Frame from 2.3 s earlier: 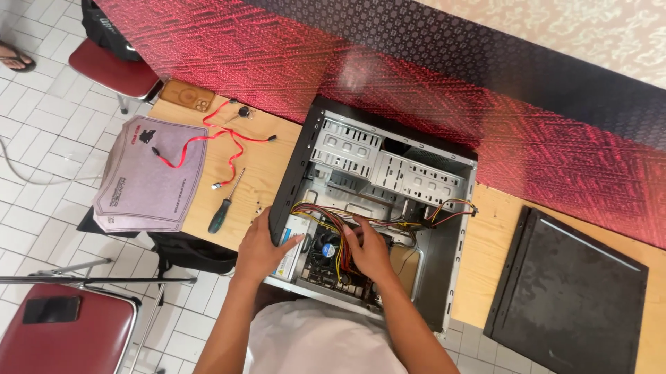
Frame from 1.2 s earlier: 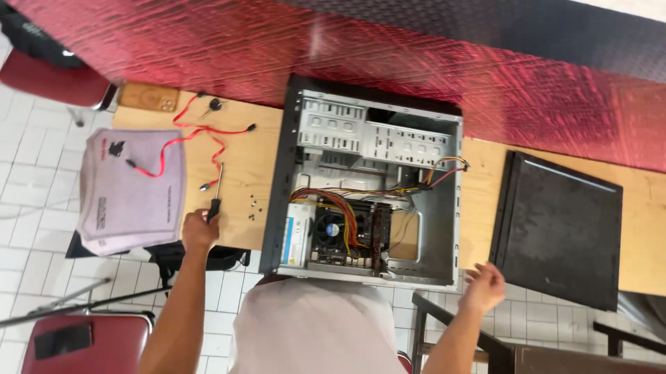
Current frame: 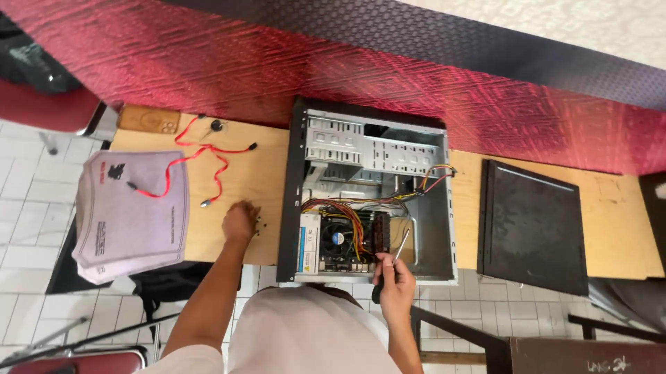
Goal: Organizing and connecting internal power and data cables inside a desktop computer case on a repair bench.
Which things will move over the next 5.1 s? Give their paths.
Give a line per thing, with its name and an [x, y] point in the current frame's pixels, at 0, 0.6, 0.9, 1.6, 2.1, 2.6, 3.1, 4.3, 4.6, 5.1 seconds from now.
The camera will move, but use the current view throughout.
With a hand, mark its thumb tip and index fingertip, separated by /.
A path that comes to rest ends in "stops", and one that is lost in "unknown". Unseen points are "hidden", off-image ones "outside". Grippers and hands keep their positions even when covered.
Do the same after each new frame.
screwdriver with dark green handle: [391, 265] [330, 325] [293, 340] [326, 371] [317, 359] [312, 349] [314, 346] [325, 352] [325, 344] [320, 338]
small screw: hidden [253, 218] [290, 299] [327, 326] [314, 311] [309, 306] [307, 301] [322, 307] [326, 297] [318, 289]
left hand: [258, 206]/[252, 214] [252, 217]/[254, 218] [293, 298]/[290, 292] [330, 325]/[329, 323] [314, 306]/[317, 307] [311, 305]/[313, 298] [308, 298]/[309, 298] [309, 310]/[307, 301] [319, 254]/[314, 211] [321, 256]/[316, 212]
right hand: [388, 259]/[376, 259] [333, 317]/[316, 322] [296, 329]/[283, 338] [323, 362]/[309, 365] [317, 350]/[303, 354] [310, 340]/[299, 343] [310, 336]/[300, 340] [320, 342]/[308, 351] [322, 337]/[310, 345] [316, 326]/[305, 340]

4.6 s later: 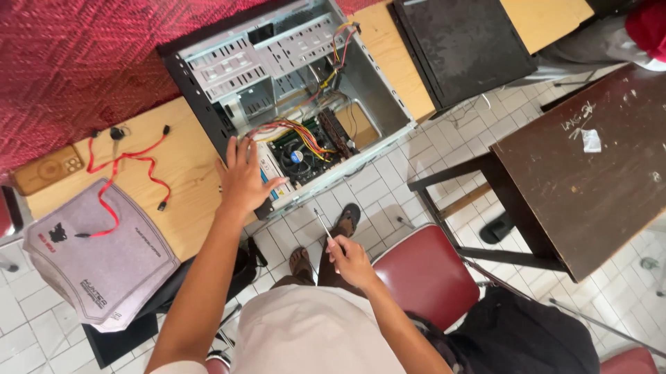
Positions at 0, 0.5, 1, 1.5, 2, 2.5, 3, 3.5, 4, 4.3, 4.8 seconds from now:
screwdriver with dark green handle: [333, 241] [324, 238] [321, 232] [319, 234] [315, 229] [323, 243] [317, 244] [312, 243] [315, 243] [324, 238] [323, 240]
small screw: [315, 210] [303, 206] [300, 203] [299, 206] [299, 201] [300, 207] [297, 205] stops
left hand: [284, 178]/[254, 145] [287, 179]/[256, 145] [289, 178]/[259, 146] [288, 179]/[258, 147] [286, 175]/[259, 142] [285, 177]/[261, 146] [287, 163]/[259, 146] stops
right hand: [332, 241]/[328, 253] [321, 235]/[320, 251] [316, 227]/[316, 246] [315, 230]/[314, 239] [306, 224]/[315, 234] [305, 224]/[314, 229] [305, 219]/[304, 235] [299, 221]/[304, 229] [313, 262]/[326, 270] [327, 253]/[331, 256] [332, 240]/[323, 256]

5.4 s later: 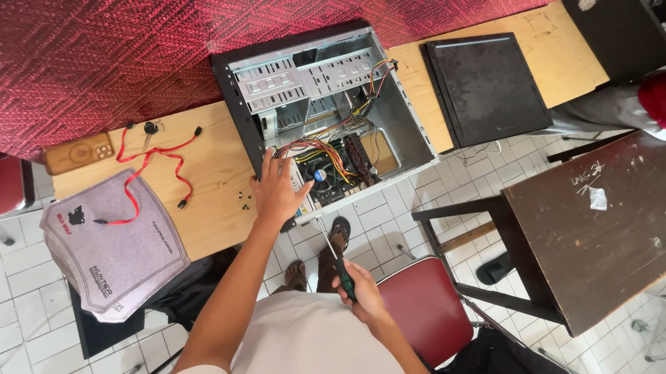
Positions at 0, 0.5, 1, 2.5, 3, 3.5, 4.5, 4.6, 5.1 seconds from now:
screwdriver with dark green handle: [336, 261] [337, 260] [334, 259] hidden [333, 244] [341, 258] [341, 263] [340, 259] [340, 257]
left hand: [311, 182]/[289, 160] [255, 186]/[249, 182] [325, 247]/[335, 243] unknown

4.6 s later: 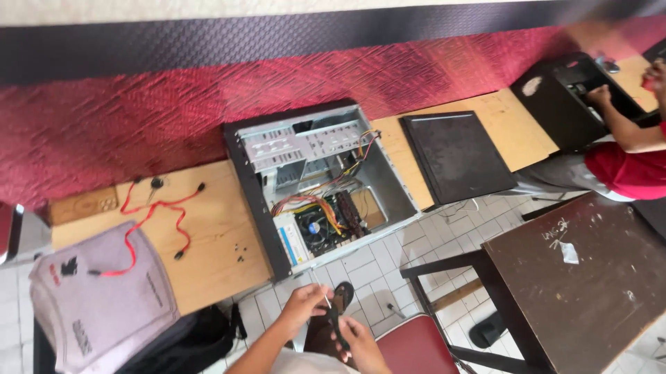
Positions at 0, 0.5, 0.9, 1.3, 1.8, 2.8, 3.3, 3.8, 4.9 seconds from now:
screwdriver with dark green handle: [331, 311] [331, 309] [328, 311] [327, 311] [333, 317] [318, 325] [314, 331] [303, 333] [309, 318]
small screw: hidden hidden hidden hidden hidden [268, 288] [292, 299] [274, 311] [273, 314]
left hand: [327, 287]/[329, 294] [325, 283]/[333, 285] [320, 279]/[325, 281] [320, 278]/[325, 282] [264, 287]/[262, 287] [265, 287]/[266, 287] [291, 294]/[292, 293] [274, 304]/[274, 303] [270, 309]/[270, 310]
right hand: [339, 318]/[329, 325] [337, 319]/[331, 330] [333, 319]/[328, 329] [330, 312]/[321, 325] [331, 321]/[329, 328] [316, 330]/[319, 338] [313, 337]/[315, 347] [303, 337]/[309, 346] [315, 322]/[315, 328]

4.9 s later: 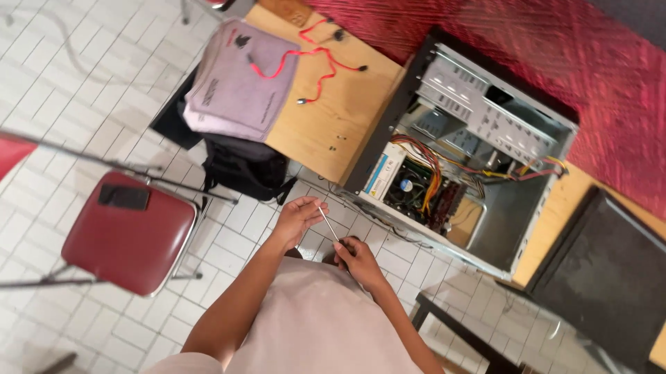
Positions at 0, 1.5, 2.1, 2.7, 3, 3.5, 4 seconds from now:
screwdriver with dark green handle: [336, 237] [330, 239] [329, 236] [329, 236] [327, 233] stops
small screw: [317, 206] [347, 201] [347, 197] stops
left hand: [320, 201]/[319, 201] [348, 201]/[354, 203] [349, 197]/[354, 201] [346, 207]/[343, 218] [350, 207]/[340, 215] [345, 202]/[349, 208] [345, 204]/[345, 211]
right hand: [337, 244]/[332, 247] [336, 239]/[318, 245] [337, 233]/[317, 240] [343, 233]/[324, 236] [328, 230]/[319, 245] [324, 229]/[317, 241] [319, 230]/[318, 239]

